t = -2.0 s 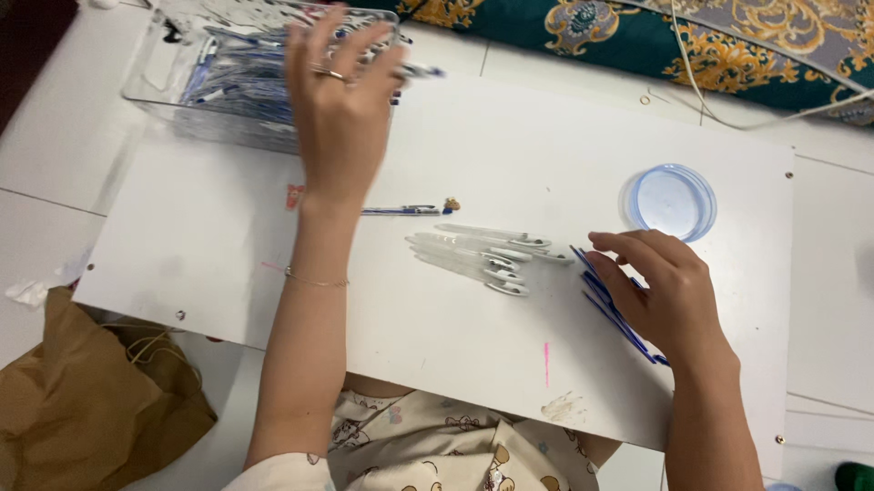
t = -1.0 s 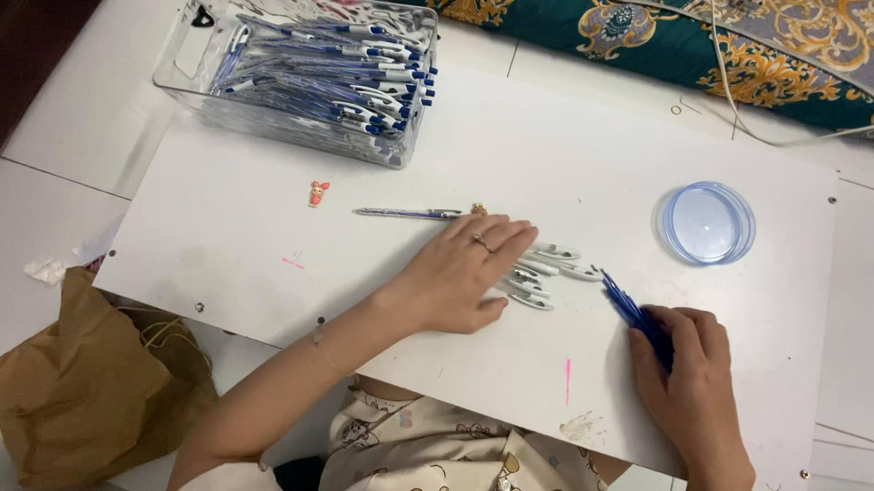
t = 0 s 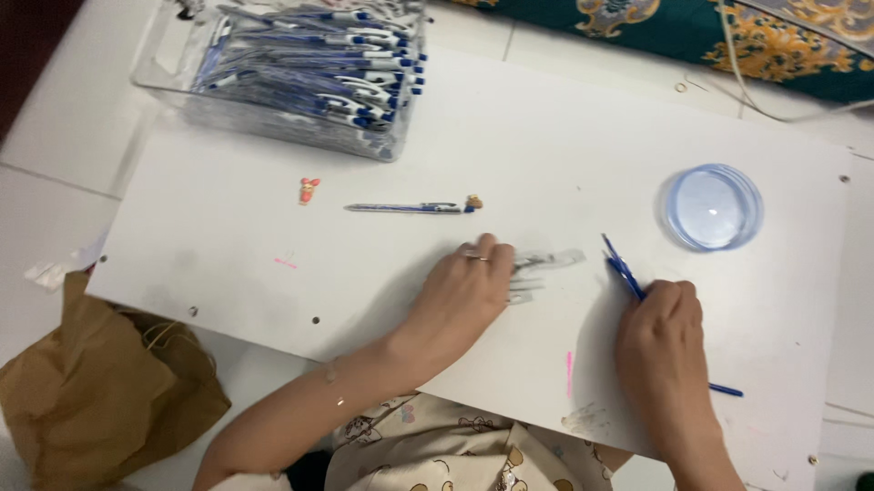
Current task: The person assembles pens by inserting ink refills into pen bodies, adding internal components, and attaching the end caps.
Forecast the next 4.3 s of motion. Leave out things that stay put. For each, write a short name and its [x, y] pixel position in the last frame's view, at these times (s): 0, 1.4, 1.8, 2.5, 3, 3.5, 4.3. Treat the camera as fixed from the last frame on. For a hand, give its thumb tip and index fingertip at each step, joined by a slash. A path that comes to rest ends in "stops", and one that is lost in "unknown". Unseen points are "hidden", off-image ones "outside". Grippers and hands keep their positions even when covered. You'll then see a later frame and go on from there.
bunch of clear and white pen barrels: [522, 270] [547, 350] [563, 340] [551, 305] [548, 309] [527, 307] [483, 328]
bunch of blue ink refills: [630, 278] [635, 263] [603, 310] [550, 296] [521, 285] [520, 301] [476, 312]
short blue pen plunger: hidden [611, 271] [611, 271] [611, 271] [611, 271] [611, 271] [550, 355]
left hand: [478, 279]/[493, 275] [550, 337]/[550, 337] [559, 326]/[576, 310] [540, 305]/[573, 280] [528, 283]/[536, 308] [507, 262]/[498, 256] [469, 286]/[460, 272]
right hand: [655, 315]/[646, 314] [655, 295]/[657, 305] [596, 342]/[588, 328] [556, 311]/[549, 311] [619, 297]/[595, 281] [623, 275]/[637, 256] [542, 374]/[536, 369]

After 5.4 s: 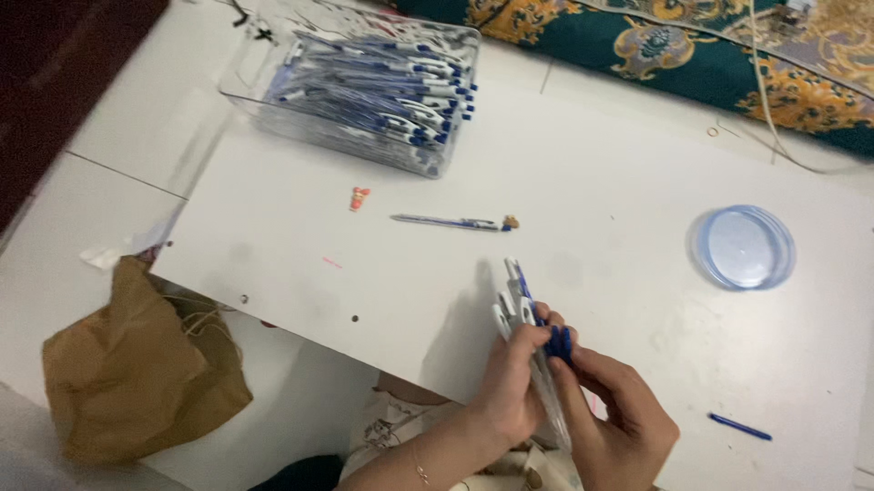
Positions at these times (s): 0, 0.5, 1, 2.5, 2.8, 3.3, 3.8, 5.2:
bunch of clear and white pen barrels: [527, 344] [535, 351] [501, 329] [539, 342] [498, 318] [515, 350] [518, 319] [540, 340]
bunch of blue ink refills: [539, 321] [541, 330] [519, 333] [555, 339] [518, 322] [527, 324] [535, 327] hidden
left hand: [549, 336]/[543, 317] [550, 322]/[540, 309] [527, 308]/[517, 300] [564, 309]/[557, 316] [506, 273]/[504, 298] [563, 348]/[531, 339] [563, 335]/[523, 333] [566, 357]/[551, 347]
right hand: [553, 368]/[569, 354] [576, 356]/[585, 351] [760, 413]/[793, 410] [613, 392]/[608, 377] [610, 383]/[603, 374] [601, 385]/[594, 379] [594, 385]/[588, 377] [549, 372]/[589, 333]

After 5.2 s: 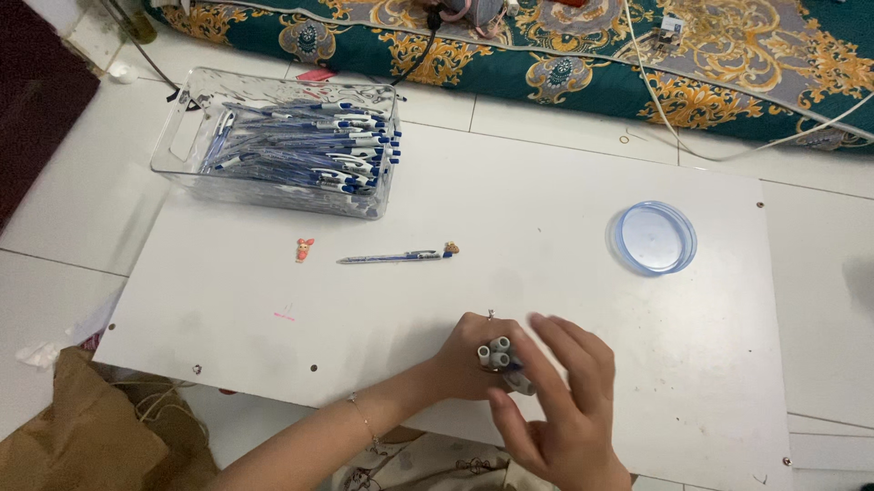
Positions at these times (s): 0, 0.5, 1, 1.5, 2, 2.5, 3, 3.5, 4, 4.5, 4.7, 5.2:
bunch of clear and white pen barrels: [497, 356] [473, 353] [450, 294] [443, 298] [440, 307] [445, 313] [495, 272] [490, 255] [506, 250] [521, 258] [505, 251] [491, 239]
bunch of blue ink refills: hidden hidden [474, 303] [467, 315] [467, 315] [475, 320] [516, 303] [520, 265] [539, 252] [542, 252] [529, 247] [512, 258]
left hand: [524, 367]/[508, 361] [518, 352]/[510, 343] [504, 303]/[487, 303] [460, 263]/[453, 278] [453, 272]/[469, 266] [462, 283]/[474, 271] [533, 261]/[536, 257] [539, 237]/[535, 214] [551, 261]/[557, 222] [550, 261]/[555, 258] [536, 249]/[542, 246] [522, 228]/[520, 252]
right hand: [502, 385]/[527, 340] [468, 364]/[470, 325] [529, 354]/[578, 297] [505, 360]/[524, 316] [504, 364]/[524, 319] [528, 360]/[521, 330] [535, 287]/[504, 297] [535, 257]/[506, 284] [550, 262]/[509, 281] [536, 264]/[515, 255] [532, 268]/[522, 254] [579, 256]/[571, 246]

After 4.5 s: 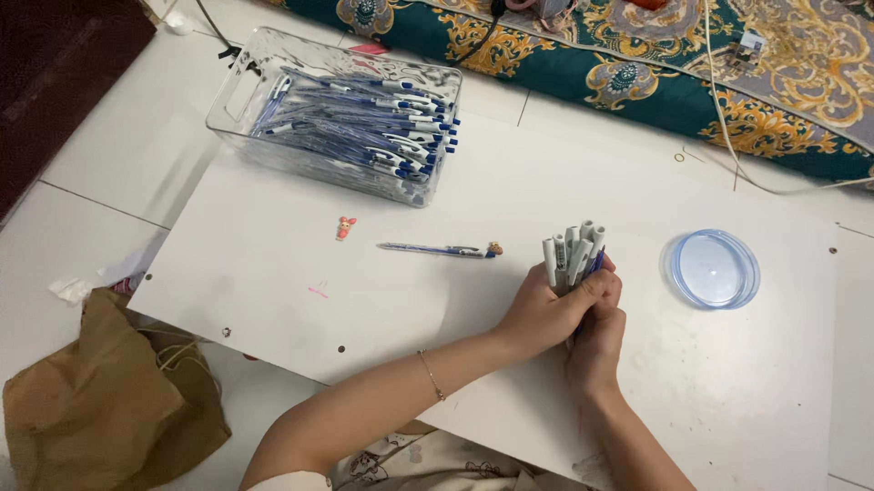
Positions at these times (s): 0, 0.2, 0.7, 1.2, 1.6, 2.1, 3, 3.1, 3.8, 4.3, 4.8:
bunch of clear and white pen barrels: [572, 266] [557, 257] [544, 241] [590, 269] [577, 262] [332, 218] [44, 328] [51, 370] [312, 421] [209, 361] [223, 361]
bunch of blue ink refills: [597, 263] [582, 256] [562, 265] [576, 266] [588, 268] [430, 296] [133, 350] [136, 377] hidden hidden [220, 402]
left hand: [605, 274]/[609, 272] [592, 259]/[598, 257] [579, 235]/[572, 260] [609, 282]/[605, 283] [593, 268]/[592, 272] [348, 226]/[320, 203] [71, 289]/[88, 302] [72, 332]/[86, 348] [323, 402]/[330, 419] [226, 344]/[203, 364] [239, 343]/[193, 364]
right hand: [590, 276]/[565, 262] [583, 279]/[571, 262] [634, 274]/[626, 262] [671, 285]/[634, 261] [683, 296]/[641, 268] [594, 305]/[587, 277] [602, 299]/[595, 275] [607, 297]/[599, 275] [604, 276]/[599, 266] [573, 308]/[581, 285] [568, 314]/[579, 288]

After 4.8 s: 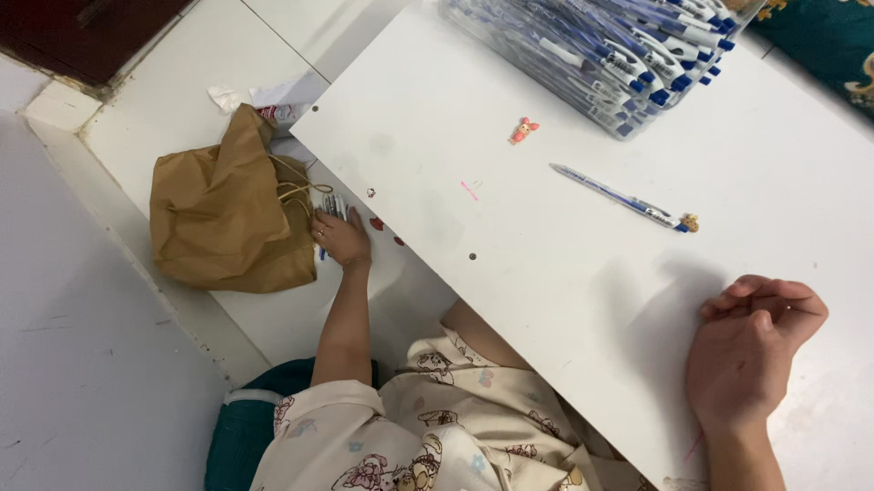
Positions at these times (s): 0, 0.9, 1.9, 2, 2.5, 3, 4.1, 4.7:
bunch of clear and white pen barrels: [333, 211] [355, 230] stops
bunch of blue ink refills: [322, 245] [344, 226] stops
blue and white click pen: [619, 196] [619, 196] [760, 273] outside outside outside hidden hidden
handful of blue and white pens: hidden hidden hidden hidden [606, 17] [616, 15] [628, 5] [724, 144]
left hand: [349, 201]/[308, 203] [246, 205]/[239, 199] [607, 45]/outside [579, 47]/outside [553, 48]/outside [569, 42]/outside [594, 27]/outside [682, 158]/[713, 102]
right hand: [755, 320]/[782, 297] [743, 306]/[779, 293] [867, 266]/[836, 263] outside outside outside outside/[846, 298] outside/[851, 304]

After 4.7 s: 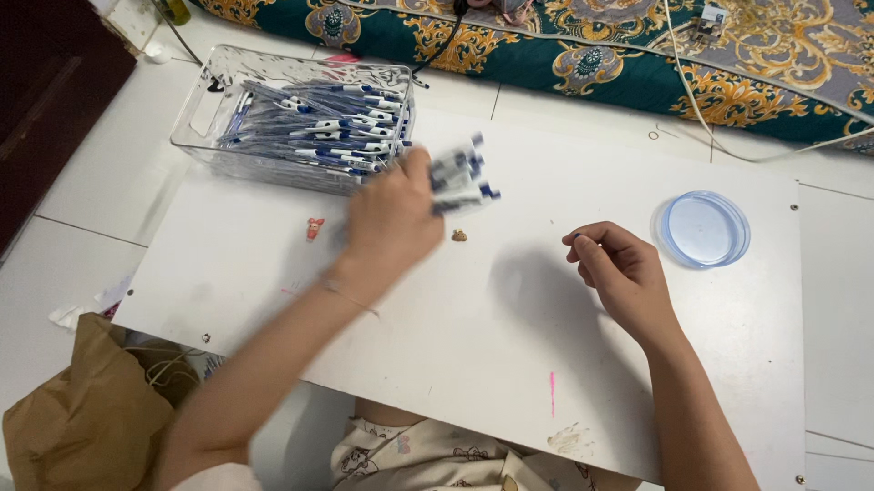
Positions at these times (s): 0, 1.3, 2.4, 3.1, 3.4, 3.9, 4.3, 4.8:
clear plastic bin of pens: [298, 123] [297, 125] [239, 160] [273, 146] [283, 120] [296, 121] stops
blue and white click pen: hidden hidden hidden hidden hidden [618, 249] [579, 247] [564, 257]
handful of blue and white pens: [444, 184] [420, 229] stops
left hand: [421, 206]/[415, 164] [387, 195]/[360, 175] [259, 251]/[230, 266] [333, 208]/[303, 226] [376, 171]/[355, 187] [440, 247]/[393, 218] [589, 262]/[577, 257] [556, 249]/[572, 242]
right hand: [579, 242]/[563, 251] [624, 244]/[637, 220] [600, 251]/[608, 232] [597, 250]/[605, 233] [596, 251]/[605, 231] [614, 237]/[610, 236] [622, 235]/[610, 228] [602, 237]/[597, 267]

